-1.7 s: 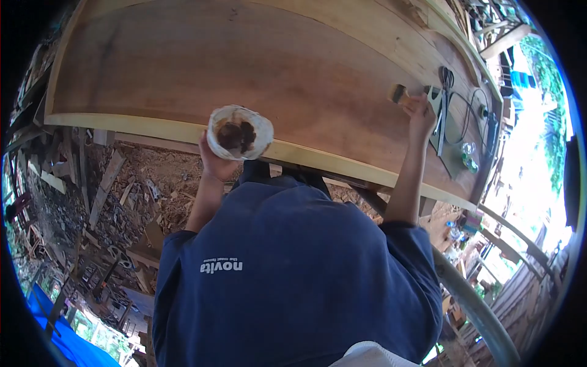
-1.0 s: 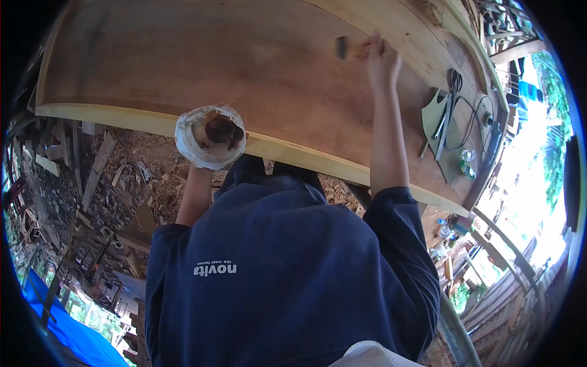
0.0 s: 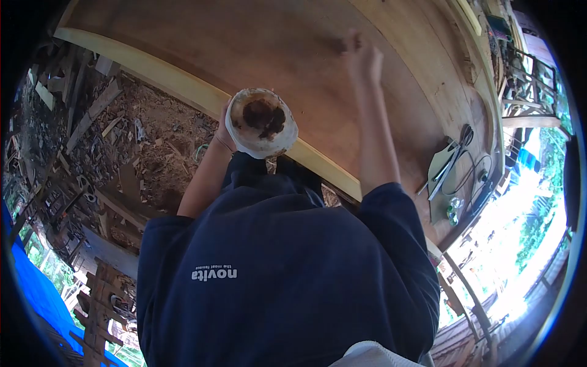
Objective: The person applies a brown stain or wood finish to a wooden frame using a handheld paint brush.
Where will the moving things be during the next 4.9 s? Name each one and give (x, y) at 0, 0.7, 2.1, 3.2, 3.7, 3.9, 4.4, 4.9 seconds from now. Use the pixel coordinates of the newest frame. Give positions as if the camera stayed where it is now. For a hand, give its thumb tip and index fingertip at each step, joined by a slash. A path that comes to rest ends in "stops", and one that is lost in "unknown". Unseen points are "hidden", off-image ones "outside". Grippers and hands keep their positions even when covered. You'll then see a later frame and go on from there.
stained white plastic cup: (260, 124) (264, 126) hidden (170, 150) (165, 178) (148, 160) (117, 96) (112, 86)
wooden-handled paint brush: (345, 45) (324, 59) (257, 85) (234, 64) (328, 85) (250, 65) (245, 70) (247, 24)
right hand: (359, 31)/(352, 42) (355, 58)/(344, 62) (293, 63)/(280, 75) (222, 51)/(229, 64) (318, 68)/(316, 74) (259, 49)/(255, 57) (247, 47)/(251, 50) (254, 24)/(252, 28)

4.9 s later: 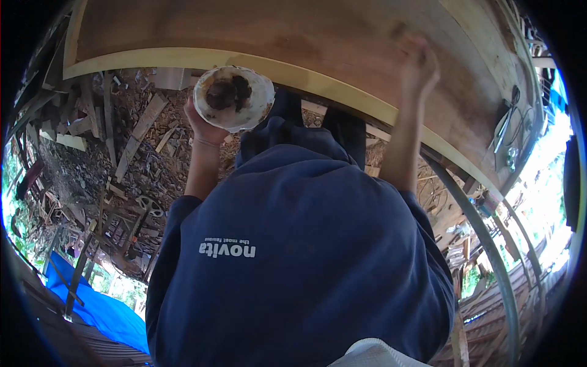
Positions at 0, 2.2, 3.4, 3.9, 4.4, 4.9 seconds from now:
stained white plastic cup: (233, 99) (283, 59) (209, 131) (212, 138) (207, 134) (205, 138)
wooden-handled paint brush: (405, 38) outside (181, 34) (168, 33) outside (170, 8)
left hand: (187, 93)/(214, 72) (235, 64)/(261, 38) (181, 155)/(195, 122) (187, 161)/(200, 133) (182, 158)/(195, 130) (180, 161)/(193, 134)
right hand: (418, 43)/(407, 41) outside (175, 11)/(185, 17) (150, 20)/(162, 26) outside outside

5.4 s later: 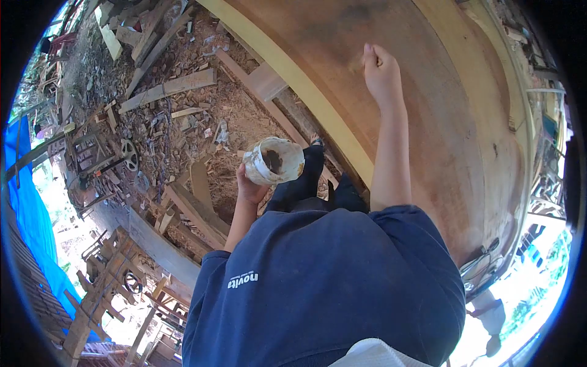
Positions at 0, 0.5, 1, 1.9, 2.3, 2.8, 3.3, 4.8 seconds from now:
stained white plastic cup: (273, 161) (275, 164) (264, 179) (266, 175) (265, 170) (243, 88) (255, 5) (261, 5)
wooden-handled paint brush: (359, 62) (342, 72) (372, 55) (296, 21) outside (407, 54) (354, 23) outside
left hand: (240, 164)/(262, 148) (241, 165)/(265, 149) (234, 180)/(254, 165) (231, 175)/(253, 161) (231, 170)/(253, 156) (230, 86)/(252, 68) (249, 26)/(226, 15) (233, 27)/(235, 11)
right hand: (364, 47)/(363, 63) (339, 43)/(340, 60) (374, 44)/(374, 50) outside/(298, 14) outside (420, 46)/(417, 51) (389, 15)/(378, 23) outside

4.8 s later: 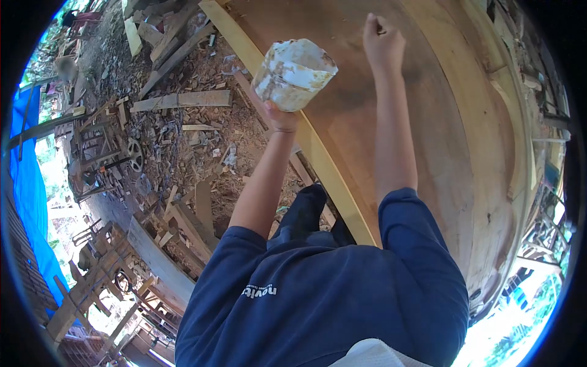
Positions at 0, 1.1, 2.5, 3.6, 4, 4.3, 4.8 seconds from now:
stained white plastic cup: (293, 75) (298, 76) (295, 62) (408, 264) (390, 219) (397, 228) (368, 239)
wooden-handled paint brush: (378, 29) (428, 38) (418, 283) (415, 323) (414, 341) (405, 321) (384, 303)
left hand: (263, 104)/(264, 72) (269, 106)/(263, 72) (272, 76)/(264, 67) (410, 279)/(416, 243) (377, 240)/(379, 205) (380, 261)/(387, 212) (344, 279)/(361, 213)
right hand: (363, 16)/(360, 25) (406, 23)/(406, 24) (425, 297)/(427, 292) (420, 324)/(421, 322) (417, 340)/(417, 338) (409, 331)/(408, 326) (391, 317)/(391, 313)

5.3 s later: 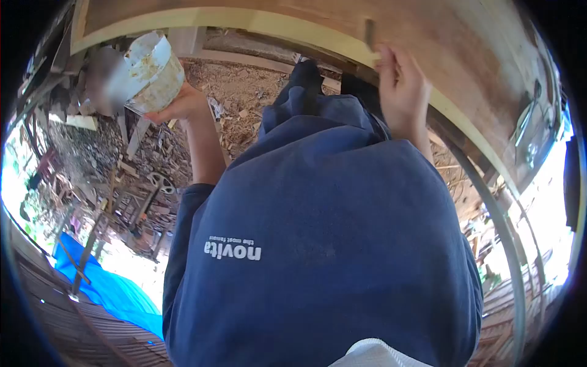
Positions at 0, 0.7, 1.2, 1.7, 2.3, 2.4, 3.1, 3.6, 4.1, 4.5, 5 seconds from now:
stained white plastic cup: (149, 73) (172, 134) (179, 131) (193, 147) (173, 135) (169, 133) (154, 133) (159, 151) (165, 156) stops
wooden-handled paint brush: (371, 42) (225, 48) (357, 53) (322, 54) (154, 28) (137, 25) (82, 50) (68, 59) (64, 63) (64, 60) (51, 60)
left hand: (148, 120)/(133, 81) (173, 167)/(169, 143) (175, 161)/(174, 142) (192, 177)/(189, 158) (169, 154)/(175, 150) (163, 152)/(170, 147) (147, 151)/(157, 149) (153, 168)/(162, 166) (161, 174)/(168, 170) stops
right hand: (372, 54)/(375, 51) (235, 26)/(242, 27) (330, 23)/(346, 33) (303, 28)/(319, 38) (149, 11)/(171, 20) (132, 14)/(153, 22) (79, 42)/(91, 44) (55, 54)/(66, 53) (51, 61)/(61, 57) (46, 61)/(57, 55) (45, 60)/(49, 55)

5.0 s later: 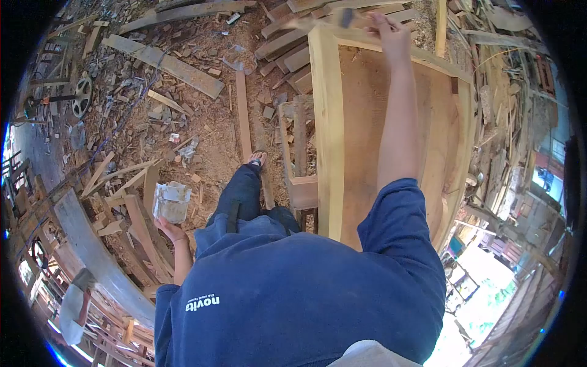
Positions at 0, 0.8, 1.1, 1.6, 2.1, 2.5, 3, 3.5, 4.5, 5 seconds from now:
stained white plastic cup: (172, 203) (171, 193) (172, 188) (200, 168) (344, 212) (352, 236) (345, 246) (322, 209) (276, 91) (307, 45)
wooden-handled paint brush: (355, 20) (405, 47) (376, 36) (406, 78) (375, 241) (382, 288) (368, 298) (368, 268) (371, 174) (371, 138)
left hand: (159, 217)/(156, 211) (158, 208)/(155, 200) (158, 203)/(158, 195) (177, 176)/(185, 161) (333, 188)/(344, 186) (354, 223)/(358, 217) (348, 255)/(350, 231) (318, 214)/(324, 191) (261, 74)/(273, 70) (290, 14)/(302, 24)
right hand: (370, 17)/(367, 19) (414, 37)/(412, 39) (399, 29)/(393, 30) (418, 96)/(415, 90) (375, 248)/(376, 240) (379, 302)/(380, 298) (371, 295)/(372, 292) (381, 264)/(375, 264) (388, 173)/(378, 175) (387, 138)/(378, 141)

